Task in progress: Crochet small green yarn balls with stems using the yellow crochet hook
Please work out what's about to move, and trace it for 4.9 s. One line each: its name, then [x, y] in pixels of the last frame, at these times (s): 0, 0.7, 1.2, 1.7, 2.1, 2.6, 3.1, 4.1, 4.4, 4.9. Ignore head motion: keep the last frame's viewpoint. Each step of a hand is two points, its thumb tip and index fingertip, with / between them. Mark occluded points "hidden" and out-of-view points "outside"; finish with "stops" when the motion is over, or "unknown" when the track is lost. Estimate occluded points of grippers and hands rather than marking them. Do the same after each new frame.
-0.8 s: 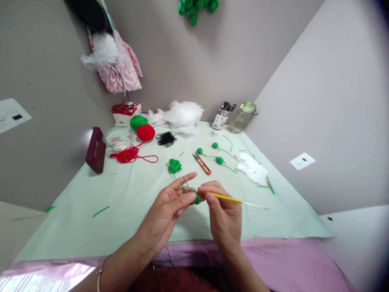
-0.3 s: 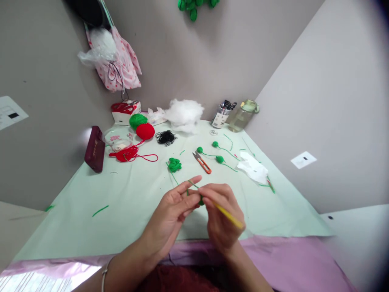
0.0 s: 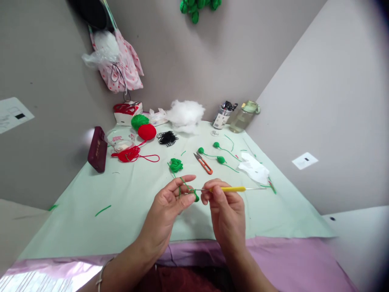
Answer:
yellow crochet hook: [233, 189] [206, 192] [183, 190] [136, 217] [207, 190] [200, 183] [194, 196] [231, 199] [231, 193] [234, 185]
small green crochet piece: [196, 197] [178, 203] [148, 201] [104, 201] [185, 181] [182, 177] [182, 185] [199, 198] stops
loose green yarn bundle: [176, 165] [176, 165] [195, 146] [233, 140] [197, 158] [189, 166] [195, 159] [201, 135] stops
left hand: [199, 191]/[196, 176] [181, 193]/[178, 197] [151, 188]/[145, 192] [135, 191]/[119, 198] [193, 176]/[185, 178] [186, 166]/[182, 167] [189, 176]/[183, 176] [203, 195]/[202, 184] [202, 196]/[195, 171] [202, 193]/[198, 176]
right hand: [214, 183]/[207, 188] [187, 180]/[184, 181] [192, 141]/[192, 141] [237, 128]/[235, 131] [198, 149]/[200, 148] [191, 168]/[185, 160] [195, 156]/[196, 153] [208, 193]/[205, 189] [212, 188]/[204, 186] [219, 183]/[211, 188]

